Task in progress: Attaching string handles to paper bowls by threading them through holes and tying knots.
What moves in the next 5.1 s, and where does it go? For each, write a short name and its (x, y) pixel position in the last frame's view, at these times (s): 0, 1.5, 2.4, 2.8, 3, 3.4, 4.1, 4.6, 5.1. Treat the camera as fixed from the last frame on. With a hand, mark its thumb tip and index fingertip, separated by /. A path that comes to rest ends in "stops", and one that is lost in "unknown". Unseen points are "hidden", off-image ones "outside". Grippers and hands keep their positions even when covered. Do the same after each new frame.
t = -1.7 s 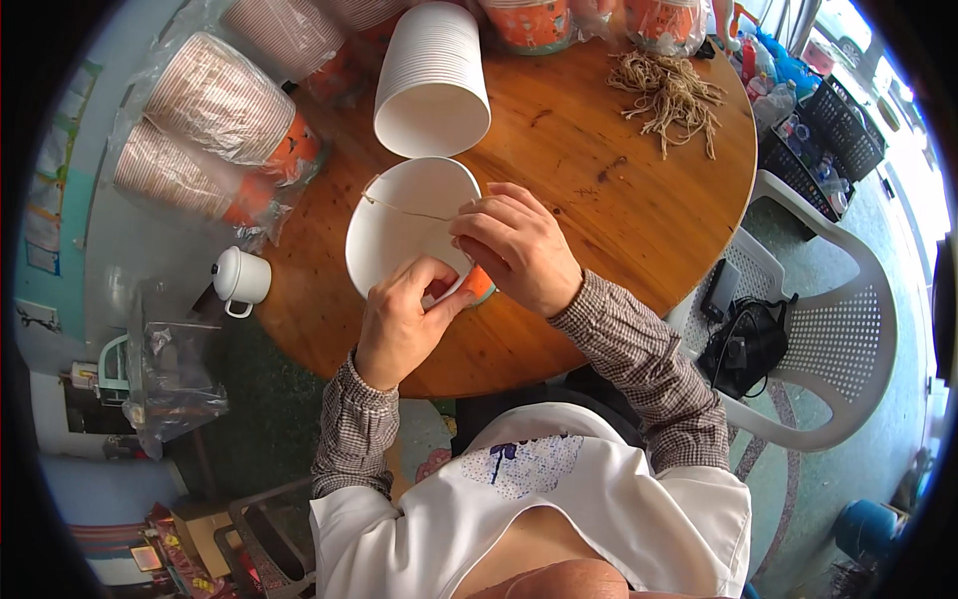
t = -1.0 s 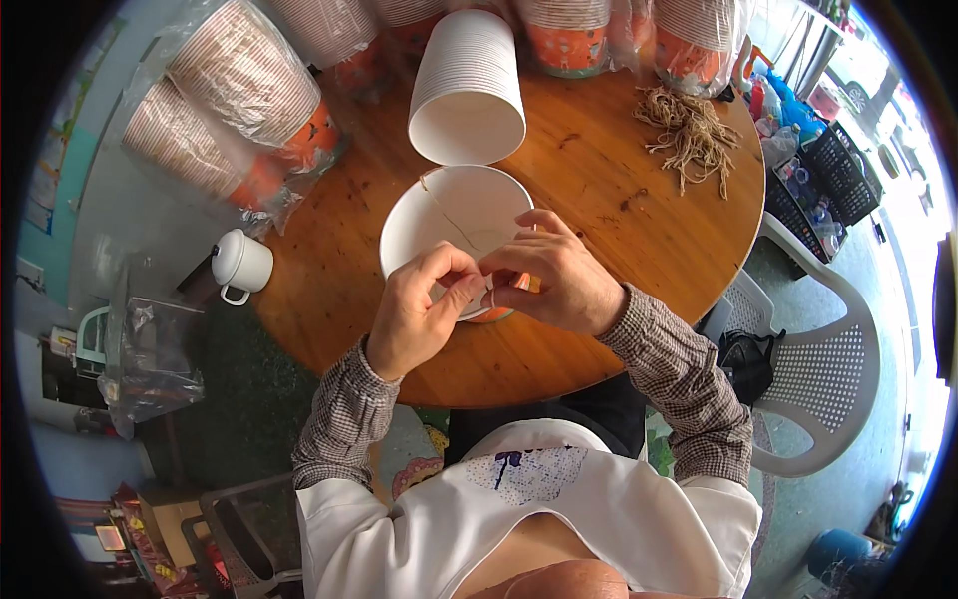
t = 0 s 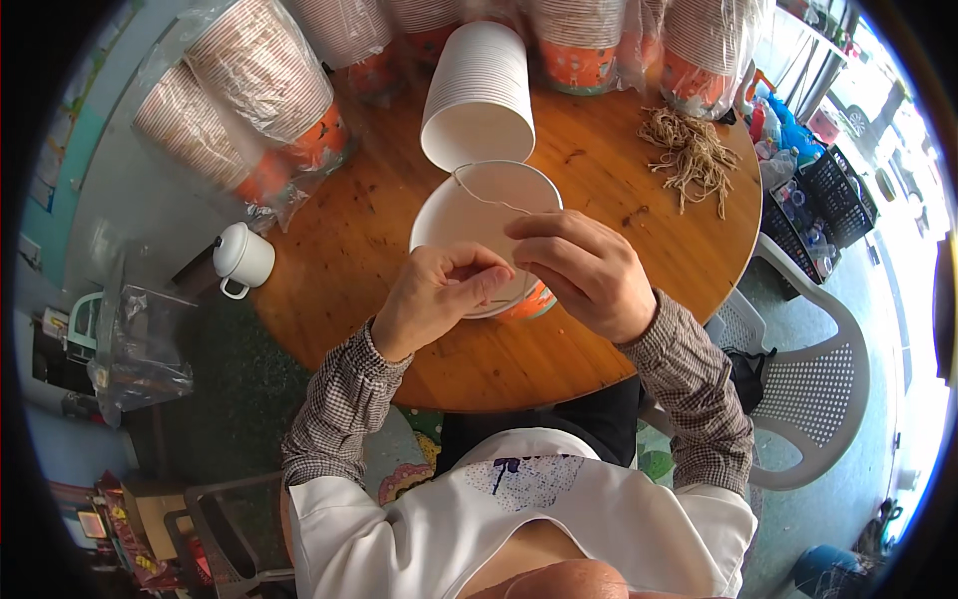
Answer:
orange paper bowl: (486, 240) (528, 255) (516, 251) (517, 248) (519, 248) (522, 249) (533, 253) (539, 257) (542, 262)
piece of tan string: (509, 208) (542, 276) (532, 238) (536, 233) (533, 243) (529, 250) (547, 243) (543, 244) (536, 270)
left hand: (505, 272)/(506, 274) (534, 295)/(532, 291) (518, 281)/(525, 272) (520, 278)/(523, 267) (513, 272)/(519, 265) (503, 266)/(509, 262) (502, 269)/(505, 260) (497, 256)/(516, 261) (517, 283)/(519, 278)
right hand: (532, 267)/(523, 254) (575, 260)/(592, 263) (515, 273)/(529, 272) (515, 264)/(535, 264) (533, 257)/(541, 246) (528, 281)/(534, 269) (534, 288)/(537, 275) (525, 284)/(520, 258) (536, 270)/(535, 263)

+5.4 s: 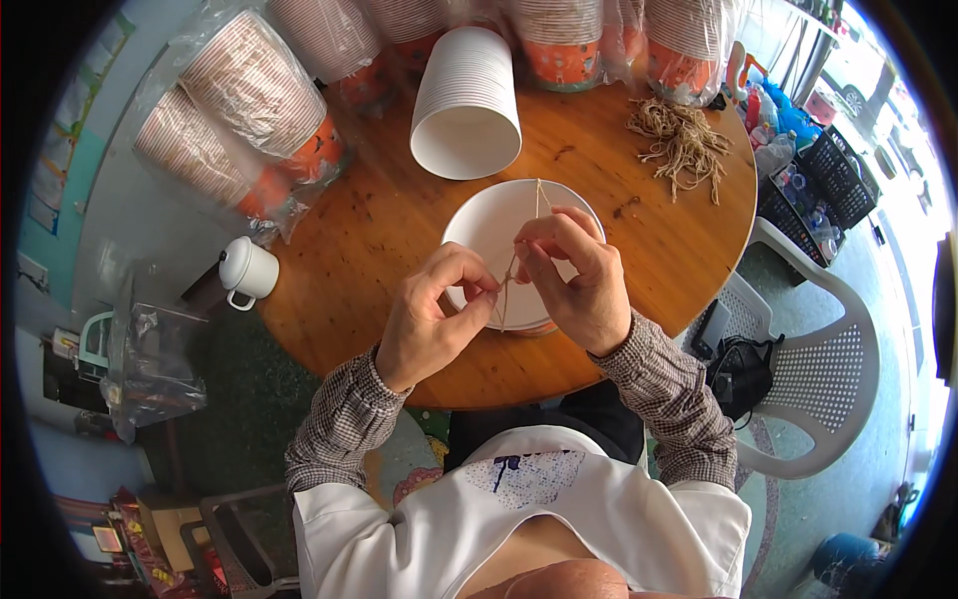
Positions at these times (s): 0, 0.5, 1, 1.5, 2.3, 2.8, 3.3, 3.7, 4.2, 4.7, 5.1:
orange paper bowl: (522, 255) (519, 254) (522, 257) (524, 255) (461, 247) (341, 198) (333, 192) stops
orange paper bowl: hidden hidden hidden hidden hidden hidden hidden hidden (488, 150) (523, 139) (513, 138)
stack of nested paper bowls: (465, 103) (465, 103) (465, 103) (465, 103) (465, 103) (465, 103) (465, 103) (465, 103) (480, 98) (506, 99) (496, 87)
piece of tan string: (512, 262) (509, 267) (526, 269) (574, 241) (405, 280) (328, 252) (322, 247) stops
left hand: (489, 296)/(488, 291) (487, 315)/(485, 308) (516, 280)/(506, 272) (503, 326)/(496, 324) (384, 279)/(379, 271) (328, 251)/(329, 250) (384, 241)/(362, 223) (428, 175)/(408, 162) (445, 182)/(436, 176) (480, 180)/(474, 165) (476, 182)/(459, 161)
right hand: (525, 257)/(524, 249) (520, 258)/(520, 250) (538, 281)/(531, 262) (619, 198)/(614, 183) (585, 315)/(576, 287) (587, 305)/(579, 283) (602, 283)/(598, 265) (547, 164)/(551, 147) (536, 148)/(548, 144) (570, 135)/(582, 137) (565, 142)/(568, 132)

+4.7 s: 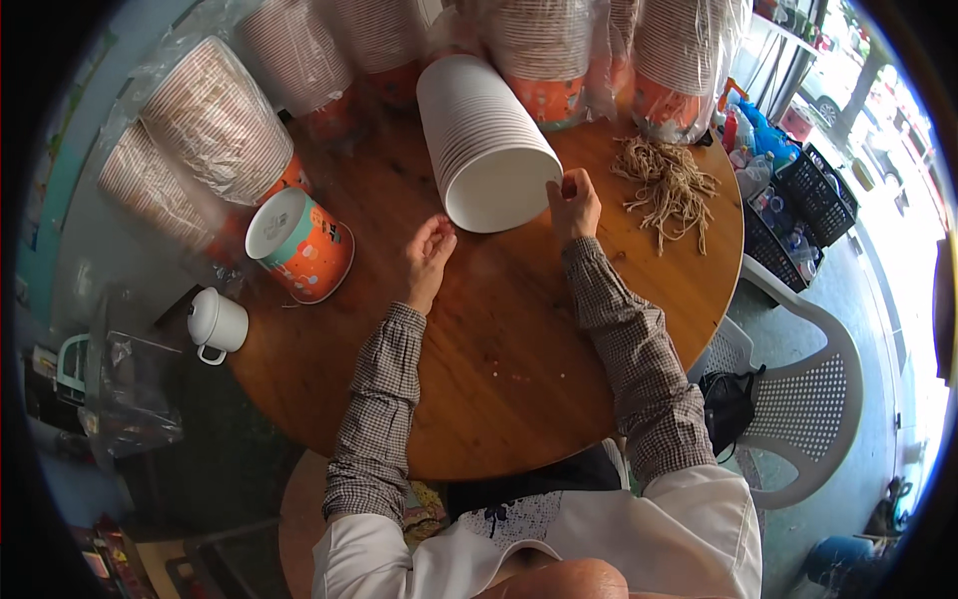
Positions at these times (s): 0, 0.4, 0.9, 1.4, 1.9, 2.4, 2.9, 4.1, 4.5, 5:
orange paper bowl: (501, 186) (491, 185) (474, 201) (442, 238) (443, 239) (446, 250) (455, 251) (450, 241) stops
stack of nested paper bowls: (484, 141) (474, 127) (466, 130) stops
piece of tan string: hidden hidden hidden hidden (655, 217) (509, 286) (519, 282) (493, 290) (482, 295) (479, 297)
bundle of tan strings: (665, 186) (665, 186) (665, 186) (665, 186) (665, 179) (602, 229) (593, 239) (603, 239) stops
left hand: (455, 233)/(449, 215) (452, 236)/(433, 210) (429, 237)/(419, 233) (384, 258)/(378, 237) (387, 257)/(367, 240) (429, 309)/(445, 311) (478, 317)/(478, 330) (470, 303)/(454, 273) (441, 293)/(432, 269) (457, 296)/(449, 276)
right hand: (552, 181)/(564, 182) (546, 190)/(550, 178) (516, 220)/(530, 172) (657, 199)/(657, 199) (653, 219)/(655, 217) (518, 290)/(519, 290) (505, 327)/(503, 316) (495, 299)/(496, 294) (484, 306)/(488, 299) (482, 307)/(487, 298)

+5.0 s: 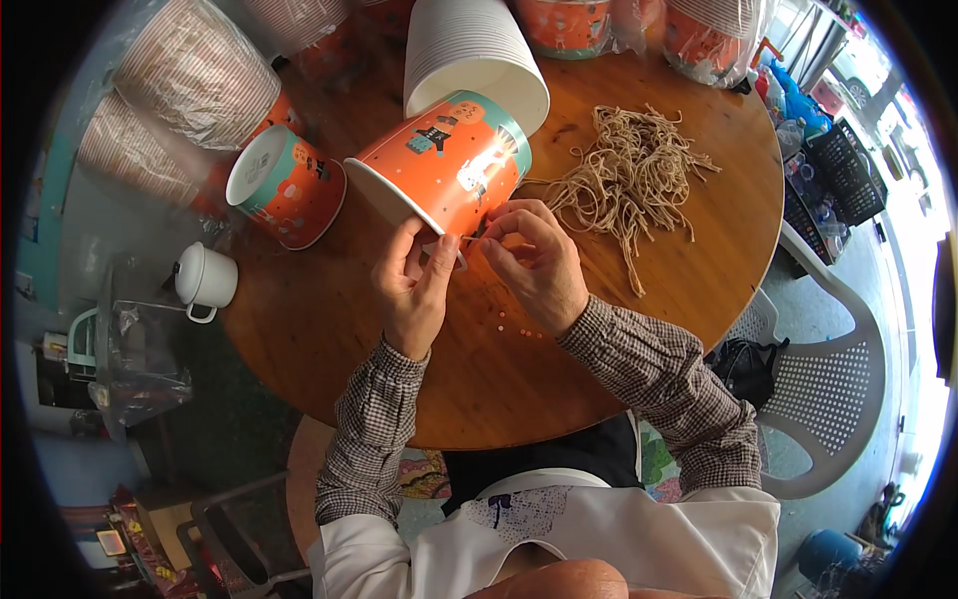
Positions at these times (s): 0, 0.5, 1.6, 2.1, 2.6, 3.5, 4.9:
orange paper bowl: (442, 172) (438, 176) (448, 182) (434, 183) (418, 194) (436, 197) (435, 202)
piece of tan string: (482, 237) (529, 189) (587, 189) (584, 212) (606, 190) (617, 186) (548, 213)
left hand: (454, 235)/(446, 211) (469, 242)/(474, 237) (475, 248)/(479, 247) (505, 266)/(509, 262) (484, 203)/(484, 202) (532, 229)/(526, 218) (516, 224)/(523, 229)
right hand: (485, 249)/(492, 238) (488, 247)/(494, 233) (563, 231)/(540, 210) (524, 265)/(519, 232) (534, 205)/(537, 197) (551, 233)/(545, 226) (562, 211)/(565, 203)

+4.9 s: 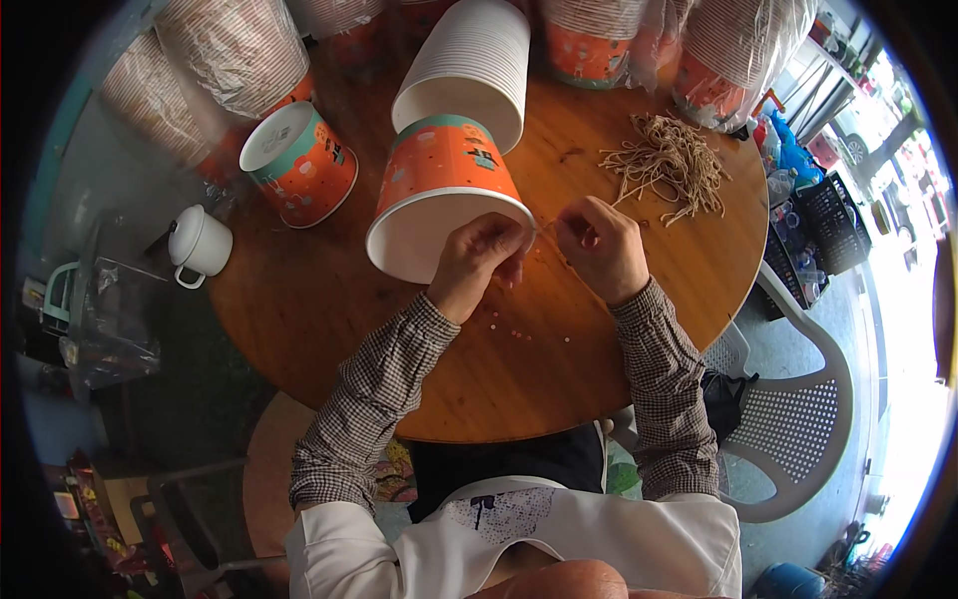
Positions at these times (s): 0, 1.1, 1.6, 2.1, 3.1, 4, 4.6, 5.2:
piece of tan string: (551, 225) (608, 212) (605, 216) (604, 216) (609, 211) (558, 246) (611, 227) (611, 228)
left hand: (521, 231)/(526, 237) (526, 231)/(537, 230) (528, 239)/(532, 232) (534, 248)/(533, 238) (520, 235)/(528, 236) (532, 249)/(530, 250) (549, 262)/(550, 241) (550, 270)/(551, 260)
right hand: (564, 225)/(568, 218) (554, 242)/(553, 232) (553, 249)/(553, 245) (555, 250)/(556, 244) (548, 249)/(549, 233) (575, 227)/(574, 228) (568, 241)/(570, 245) (565, 255)/(566, 259)

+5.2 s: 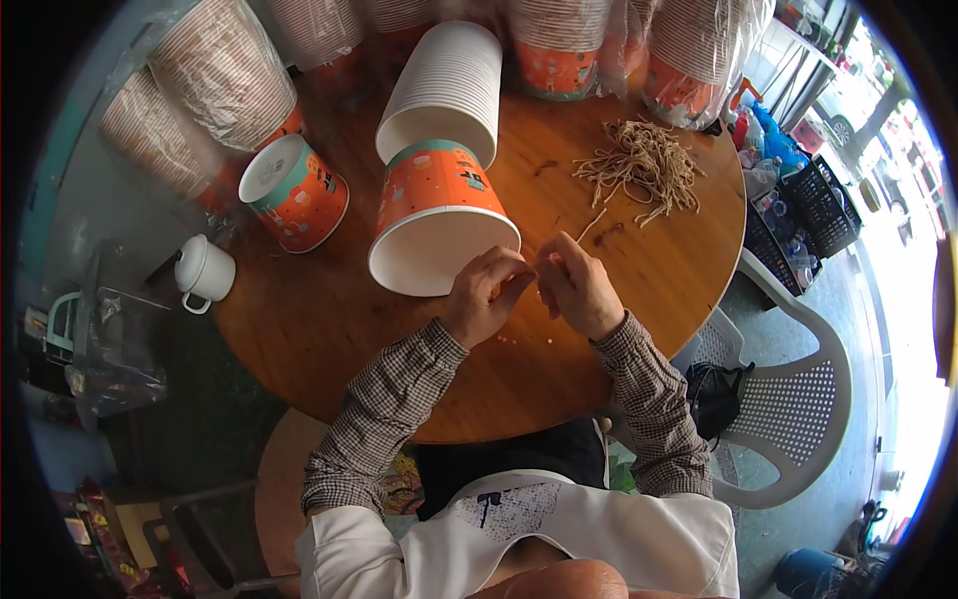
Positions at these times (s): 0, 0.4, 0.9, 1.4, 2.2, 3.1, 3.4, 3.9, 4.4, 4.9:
orange paper bowl: (442, 217) (445, 216) (445, 234) (525, 212) (582, 239) (503, 199) stops
piece of tan string: (584, 234) (584, 232) (497, 263) (629, 190) (633, 230) (556, 209) (565, 239) (538, 255) (543, 256) (544, 238)
left hand: (530, 278)/(530, 268) (522, 272)/(523, 267) (455, 229)/(451, 222) (567, 232)/(564, 229) (563, 300)/(561, 297) (457, 275)/(531, 292) (507, 329)/(529, 325) (474, 317)/(486, 314) (516, 319)/(500, 332) (535, 297)/(528, 282)
right hand: (542, 263)/(544, 266) (544, 262)/(545, 258) (504, 212)/(490, 201) (670, 153)/(651, 139) (675, 207)/(689, 197) (589, 194)/(578, 212) (595, 247)/(587, 237) (524, 334)/(520, 328) (525, 337)/(532, 330) (571, 277)/(569, 270)

